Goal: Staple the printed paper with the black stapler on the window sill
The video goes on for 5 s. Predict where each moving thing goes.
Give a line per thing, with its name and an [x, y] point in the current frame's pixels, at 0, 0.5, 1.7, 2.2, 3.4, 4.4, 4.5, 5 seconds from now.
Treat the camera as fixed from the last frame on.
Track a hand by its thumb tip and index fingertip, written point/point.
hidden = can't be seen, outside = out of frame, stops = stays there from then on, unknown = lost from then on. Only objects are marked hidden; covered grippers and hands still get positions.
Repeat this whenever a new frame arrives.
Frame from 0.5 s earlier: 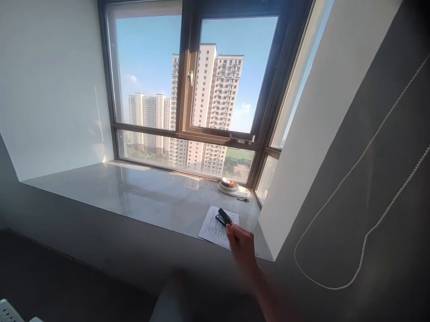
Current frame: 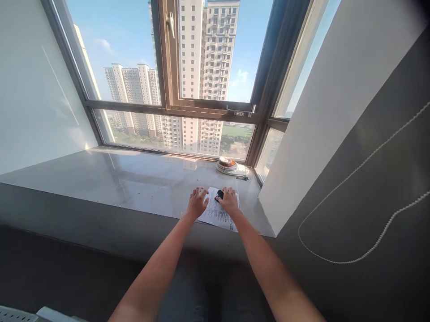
black stapler with orange button: [220, 196] [245, 204] [232, 201] [237, 195] [221, 201] [219, 201] [219, 200] [226, 197]
left hand: [206, 199]/[207, 197] [203, 202]/[206, 197] [201, 201]/[204, 197] [203, 202]/[205, 198] [199, 199]/[202, 193] [209, 196]/[210, 196] [209, 196]/[210, 197] [199, 207]/[202, 205]
right hand: [217, 197]/[221, 193] [245, 203]/[242, 197] [232, 202]/[229, 196] [241, 198]/[240, 191] [228, 197]/[225, 196] [227, 205]/[219, 203] [228, 203]/[220, 202] [228, 201]/[230, 195]

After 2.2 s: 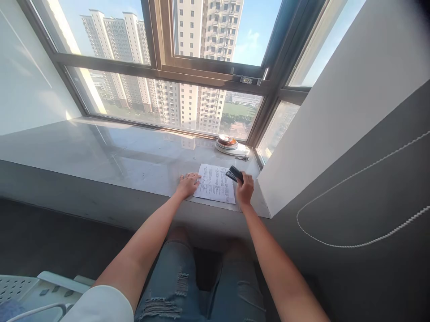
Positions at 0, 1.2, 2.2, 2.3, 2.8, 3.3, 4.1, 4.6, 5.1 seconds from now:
black stapler with orange button: [235, 175] [218, 181] [216, 182] [216, 180] [223, 177] [221, 182] stops
left hand: [199, 182]/[201, 178] [195, 179]/[199, 172] [206, 176]/[207, 175] [205, 176]/[207, 176] [194, 186]/[198, 185] [193, 187]/[196, 183] [191, 185]/[186, 178] [185, 171]/[188, 169] [190, 163]/[195, 159]
right hand: [239, 178]/[239, 171] [225, 177]/[222, 177] [224, 185]/[215, 184] [225, 184]/[217, 182] [226, 182]/[227, 176] [223, 186]/[226, 182] [239, 171]/[237, 171] [236, 170]/[234, 169] [238, 170]/[236, 167]

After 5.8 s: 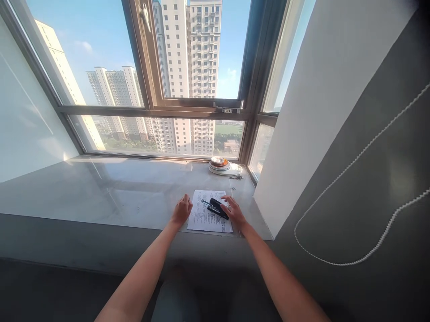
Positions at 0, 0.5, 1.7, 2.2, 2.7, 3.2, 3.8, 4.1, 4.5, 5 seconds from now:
black stapler with orange button: [218, 208] [217, 207] [216, 206] [215, 206] [216, 205] [216, 205] [233, 209] [238, 209] [238, 209] [201, 204]
printed white paper sheets: [210, 211] [210, 211] [210, 211] [210, 211] [210, 211] [210, 211] [223, 213] [228, 211] [228, 213] [193, 209]
left hand: [190, 201]/[190, 202] [197, 207]/[197, 207] [204, 201]/[206, 204] [204, 202]/[208, 206] [206, 203]/[208, 204] [207, 210]/[209, 198] [179, 205]/[178, 199] [175, 206]/[174, 199] [175, 206]/[175, 199] [165, 200]/[168, 195]
right hand: [221, 205]/[220, 200] [219, 211]/[219, 202] [220, 211]/[218, 202] [220, 211]/[218, 201] [220, 211]/[219, 201] [220, 210]/[219, 201] [233, 212]/[233, 203] [248, 195]/[244, 195] [229, 195]/[230, 186] [194, 193]/[194, 187]

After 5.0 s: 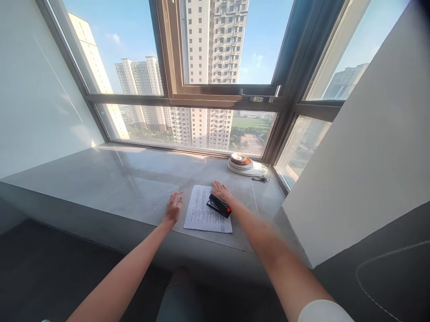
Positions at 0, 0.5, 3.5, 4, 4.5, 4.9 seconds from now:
black stapler with orange button: [219, 206] [250, 218] stops
printed white paper sheets: [209, 209] [204, 215] [238, 220] stops
left hand: [181, 197]/[184, 192] [183, 200]/[186, 198] [187, 204]/[190, 202] [188, 204]/[190, 202] [189, 204]/[190, 202] [205, 205]/[205, 199]

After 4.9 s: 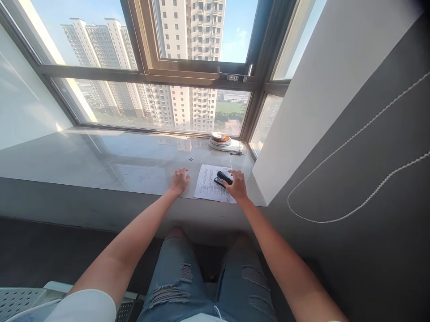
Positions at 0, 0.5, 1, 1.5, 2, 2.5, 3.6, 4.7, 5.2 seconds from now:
black stapler with orange button: [224, 180] [239, 177] [235, 180] [232, 178] [234, 178] [234, 179] [234, 180] [242, 177] [219, 177]
left hand: [188, 175]/[188, 171] [208, 183]/[206, 172] [208, 182]/[208, 172] [208, 182]/[206, 177] stops
right hand: [223, 178]/[227, 172] [239, 179]/[240, 175] [233, 180]/[234, 173] [233, 180]/[229, 170] [233, 181]/[229, 173] [232, 179]/[228, 174] [234, 179]/[228, 174] [245, 180]/[246, 171] [219, 177]/[219, 169]

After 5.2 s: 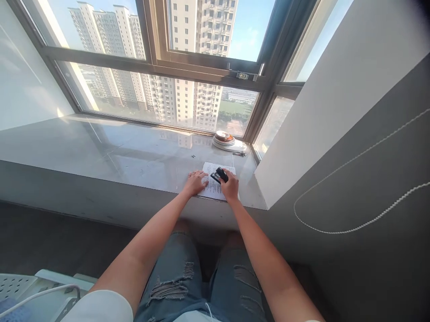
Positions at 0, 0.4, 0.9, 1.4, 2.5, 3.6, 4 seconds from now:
black stapler with orange button: [220, 176] [217, 177] [220, 179] [219, 178] [212, 174] [214, 171] [210, 168]
left hand: [208, 181]/[208, 175] [206, 180]/[208, 176] [205, 179]/[207, 177] [201, 174]/[205, 169] [199, 174]/[199, 166] [204, 172]/[203, 177] [206, 175]/[203, 183]
right hand: [221, 176]/[222, 169] [218, 179]/[218, 169] [227, 173]/[222, 170] [228, 173]/[223, 175] [215, 179]/[213, 172] [213, 175]/[216, 172] [208, 179]/[201, 176]

